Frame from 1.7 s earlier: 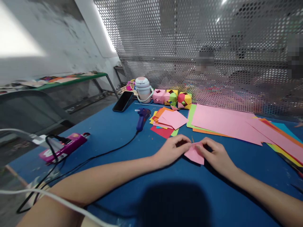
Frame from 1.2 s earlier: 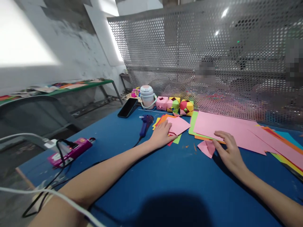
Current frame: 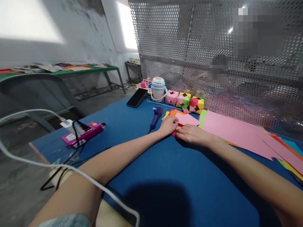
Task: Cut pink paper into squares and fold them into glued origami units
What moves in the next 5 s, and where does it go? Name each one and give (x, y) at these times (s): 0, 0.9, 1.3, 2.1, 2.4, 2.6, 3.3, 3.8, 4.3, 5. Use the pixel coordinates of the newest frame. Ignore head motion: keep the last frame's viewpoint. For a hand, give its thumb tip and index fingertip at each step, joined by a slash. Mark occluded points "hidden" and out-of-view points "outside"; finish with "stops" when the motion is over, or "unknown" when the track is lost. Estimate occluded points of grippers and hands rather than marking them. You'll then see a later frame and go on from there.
red paper square: (174, 134) (176, 135) (176, 135) (175, 134) (183, 158) (195, 151) (205, 161) (199, 170) stops
left hand: (175, 123)/(179, 122) (174, 123)/(178, 122) (175, 123)/(178, 122) (182, 129)/(181, 124) (185, 129)/(183, 124) (191, 121)/(192, 127) (194, 147)/(197, 149) (192, 156)/(197, 156) (192, 158)/(193, 159) (189, 157)/(192, 159)
right hand: (180, 136)/(178, 137) (180, 135)/(177, 135) (183, 135)/(182, 135) (181, 136)/(180, 138) (197, 156)/(196, 160) (209, 145)/(214, 154) (212, 149)/(208, 147) (209, 171)/(207, 174) (214, 182)/(207, 181) (213, 187)/(208, 187)

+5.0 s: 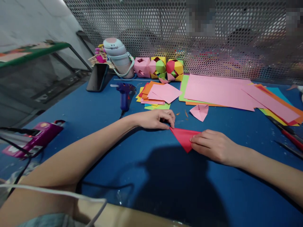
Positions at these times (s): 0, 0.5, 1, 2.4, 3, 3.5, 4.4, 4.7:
red paper square: (186, 138) (186, 138) (192, 139) (184, 137) (187, 137) (194, 140) (188, 128) (189, 129)
left hand: (171, 129)/(174, 131) (170, 129)/(174, 131) (187, 138)/(195, 134) (200, 180)/(188, 160) (199, 176)/(189, 159) (189, 151)/(190, 134) (179, 120)/(178, 117) (178, 122)/(180, 117)
right hand: (196, 150)/(192, 151) (196, 151)/(192, 151) (197, 153)/(191, 151) (195, 138)/(181, 134) (210, 137)/(196, 136) (223, 134)/(211, 130) (196, 128)/(191, 123) (197, 125)/(197, 126)

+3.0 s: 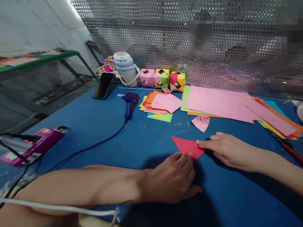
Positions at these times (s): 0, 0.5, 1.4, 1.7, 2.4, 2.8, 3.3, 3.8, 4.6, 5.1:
red paper square: (189, 148) (196, 151) (190, 139) (191, 139) (186, 146) stops
left hand: (202, 190)/(191, 171) (191, 163)/(192, 145) (181, 130)/(181, 127) (180, 132)/(182, 127) (173, 134)/(177, 135) (175, 135)/(177, 135) (175, 134)/(177, 136) (175, 134)/(177, 136) (175, 134)/(177, 136) (172, 132)/(177, 134)
right hand: (212, 148)/(197, 146) (225, 145)/(213, 141) (198, 138)/(192, 134) (198, 136)/(199, 137) (196, 150)/(190, 150) (196, 148)/(192, 147) (196, 151)/(192, 152) (196, 153)/(192, 154) (196, 156)/(192, 156) (197, 156)/(192, 156)

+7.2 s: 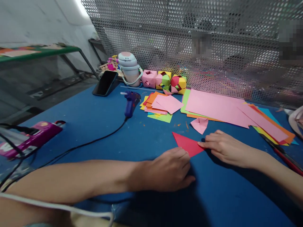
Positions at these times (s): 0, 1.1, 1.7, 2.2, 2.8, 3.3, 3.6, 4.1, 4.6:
red paper square: (189, 145) (187, 147) (191, 147) (192, 148) (192, 144) (189, 147) (188, 150) (187, 151) (187, 152)
left hand: (194, 182)/(185, 169) (187, 156)/(177, 141) (184, 138)/(185, 140) (186, 142)/(187, 139) (185, 137)/(182, 132) (179, 135)/(180, 137) (176, 136)/(186, 135) (182, 141)/(186, 140) (183, 143)/(185, 141)
right hand: (210, 148)/(201, 151) (198, 151)/(192, 147) (199, 141)/(193, 140) (200, 141)/(196, 135) (199, 142)/(196, 134) (197, 146)/(191, 133) (198, 147)/(188, 137) (197, 149)/(189, 143) (195, 148)/(189, 140)

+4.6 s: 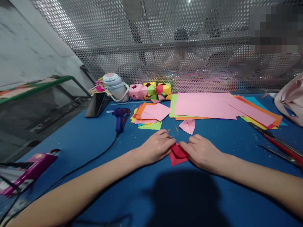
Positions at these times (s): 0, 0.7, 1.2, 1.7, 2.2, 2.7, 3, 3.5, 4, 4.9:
red paper square: (178, 154) (182, 146) (182, 148) (182, 145) (178, 146) (180, 149) (182, 154) (182, 158) (181, 156) (179, 155)
left hand: (173, 146)/(176, 144) (176, 141)/(176, 139) (178, 143)/(174, 143) (178, 141)/(175, 136) (177, 141)/(175, 134) (176, 141)/(174, 138) (176, 143)/(180, 141) (180, 147)/(182, 151) (179, 145)/(180, 150) (175, 146)/(183, 149)
right hand: (186, 149)/(179, 143) (188, 140)/(185, 131) (186, 141)/(184, 136) (189, 135)/(188, 127) (186, 139)/(185, 129) (187, 139)/(186, 133) (187, 142)/(184, 140) (184, 149)/(181, 148) (185, 147)/(182, 146) (190, 149)/(179, 149)

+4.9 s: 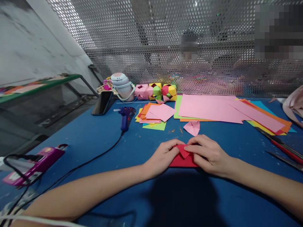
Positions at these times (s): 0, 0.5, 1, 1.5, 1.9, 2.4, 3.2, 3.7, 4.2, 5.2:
red paper square: (184, 157) (186, 158) (187, 159) (187, 160) (183, 158) (185, 158) (186, 156) (187, 161) (186, 161) (185, 163)
right hand: (195, 152)/(184, 151) (190, 150)/(184, 150) (187, 149)/(186, 148) (191, 150)/(183, 149) (193, 152)/(182, 150) (194, 149)/(181, 148) (190, 146)/(196, 156) (189, 148)/(186, 152) (193, 152)/(184, 153) (192, 155)/(184, 156)

